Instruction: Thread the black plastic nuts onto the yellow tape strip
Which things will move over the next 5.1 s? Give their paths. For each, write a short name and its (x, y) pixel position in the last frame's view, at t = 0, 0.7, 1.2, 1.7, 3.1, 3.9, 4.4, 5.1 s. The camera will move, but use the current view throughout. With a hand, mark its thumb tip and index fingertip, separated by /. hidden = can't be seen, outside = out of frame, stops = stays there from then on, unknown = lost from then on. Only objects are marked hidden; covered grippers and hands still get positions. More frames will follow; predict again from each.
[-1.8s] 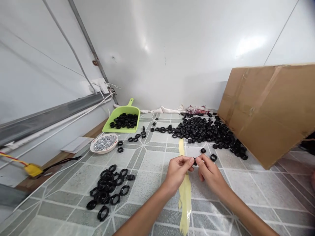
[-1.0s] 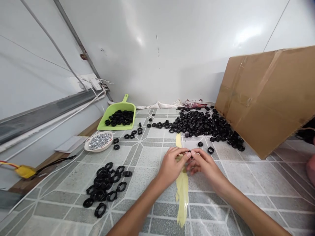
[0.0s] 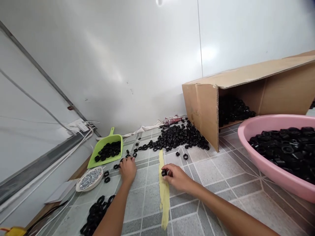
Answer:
black plastic ring nut: hidden hidden hidden hidden (156, 161) (164, 167) (165, 169) (164, 164)
black plastic insert: (178, 154) (178, 154) (178, 154) (178, 154) hidden (185, 158) (173, 165) (167, 164)
left hand: (133, 158)/(131, 158) (140, 156)/(141, 152) (148, 155)/(147, 151) (150, 153)/(147, 153) (156, 161)/(160, 164) (167, 170)/(167, 163) (167, 171)/(168, 166) (165, 168)/(167, 162)
right hand: (165, 178)/(160, 171) (164, 174)/(162, 169) (164, 174)/(163, 169) (164, 174)/(163, 169) (176, 158)/(172, 156) (179, 159)/(178, 159) (171, 168)/(170, 165) (166, 163)/(166, 163)

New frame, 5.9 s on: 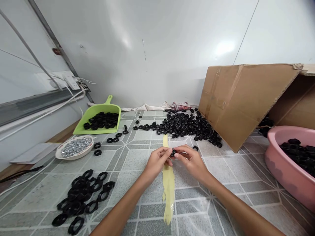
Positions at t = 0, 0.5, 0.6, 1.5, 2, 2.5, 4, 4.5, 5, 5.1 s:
right hand: (177, 154)/(174, 151) (176, 155)/(175, 153) (176, 155)/(176, 152) (177, 155)/(177, 150) (177, 157)/(176, 155) (179, 149)/(180, 163) (177, 152)/(177, 157) (177, 152)/(177, 157) (175, 157)/(178, 160) (175, 157)/(179, 163)

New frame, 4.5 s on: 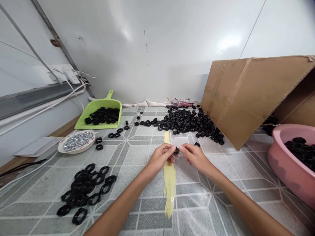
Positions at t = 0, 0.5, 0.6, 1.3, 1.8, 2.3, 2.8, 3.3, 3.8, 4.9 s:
black plastic ring nut: (176, 151) (175, 151) (176, 151) (177, 151) (175, 150) (178, 153) (209, 138) outside hidden hidden
black plastic insert: (177, 151) (177, 151) (177, 151) (177, 151) (175, 150) (178, 153) (209, 138) outside hidden hidden
black plastic ring nut: (117, 135) (117, 135) (117, 135) (117, 135) (117, 135) (137, 137) (158, 139) (166, 150) (164, 150) (179, 152)
left hand: (177, 146)/(177, 151) (177, 147)/(177, 153) (177, 147)/(177, 155) (178, 150)/(180, 151) (178, 155)/(181, 150) (124, 134)/(119, 136) (161, 140)/(157, 139) (171, 152)/(171, 146) (172, 153)/(168, 150) (178, 149)/(179, 157)
right hand: (178, 148)/(178, 154) (176, 153)/(179, 156) (176, 153)/(180, 159) (180, 147)/(184, 159) (178, 147)/(177, 154) (175, 152)/(176, 150) (210, 143)/(205, 137) outside (176, 133)/(172, 132) (179, 155)/(177, 151)

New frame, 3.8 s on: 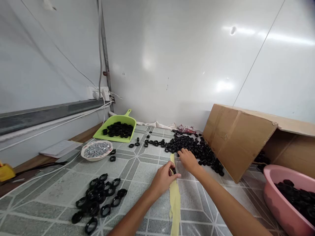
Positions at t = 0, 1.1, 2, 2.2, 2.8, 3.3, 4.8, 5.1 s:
black plastic ring nut: (173, 170) (190, 173) (188, 174) (188, 174) (191, 176) (190, 174) (188, 175) (187, 175)
left hand: (180, 174)/(176, 171) (186, 171)/(185, 180) (186, 172)/(187, 177) (187, 173)/(187, 174) (190, 177)/(188, 176) (189, 175)/(187, 174) stops
right hand: (182, 157)/(178, 155) (187, 177)/(186, 173) (186, 178)/(187, 177) (187, 178)/(186, 177) (192, 168)/(189, 185) (191, 171)/(190, 181) (189, 175)/(189, 176) (189, 173)/(190, 184)

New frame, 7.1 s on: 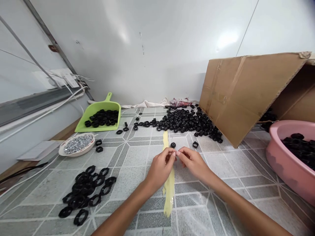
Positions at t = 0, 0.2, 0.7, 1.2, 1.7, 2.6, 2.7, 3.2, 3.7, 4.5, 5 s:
black plastic ring nut: (173, 145) (173, 145) (173, 145) (180, 157) (178, 182) (175, 165) (177, 165) outside hidden hidden hidden
black plastic insert: (173, 145) (173, 145) (173, 145) (180, 157) (178, 182) (175, 165) (177, 165) outside hidden hidden hidden
black plastic ring nut: (135, 128) (135, 128) (135, 128) (135, 128) (135, 128) (135, 128) (138, 130) (156, 140) (160, 146) (166, 154) (170, 151)
left hand: (175, 153)/(177, 154) (169, 150)/(170, 150) (174, 156)/(172, 139) (150, 142)/(149, 139) (152, 144)/(151, 141) (144, 133)/(137, 128) (144, 130)/(138, 127) (157, 140)/(157, 142) (164, 146)/(163, 149) (167, 157)/(171, 146) (170, 156)/(170, 151)
right hand: (178, 152)/(178, 158) (185, 147)/(184, 150) (183, 155)/(178, 146) (181, 148)/(176, 153) (169, 194)/(165, 174) (170, 169)/(172, 166) (171, 168)/(174, 163) outside (213, 143)/(206, 138) (167, 156)/(170, 151) (174, 155)/(175, 151)

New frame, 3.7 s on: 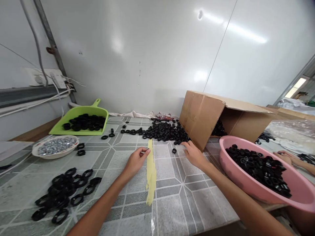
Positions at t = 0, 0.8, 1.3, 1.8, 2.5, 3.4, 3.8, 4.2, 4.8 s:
black plastic ring nut: (146, 150) (151, 157) (155, 154) (156, 153) (156, 156) stops
left hand: (150, 151)/(149, 153) (151, 159)/(155, 151) (155, 157)/(155, 154) (157, 155)/(157, 150) (158, 156)/(157, 154) (156, 153)/(156, 153) stops
right hand: (187, 149)/(182, 146) (152, 158)/(154, 154) (158, 156)/(158, 154) (160, 154)/(159, 154) (158, 154)/(160, 163) (158, 156)/(158, 154) (157, 157)/(158, 156) (157, 158)/(157, 158) (158, 154)/(158, 157)

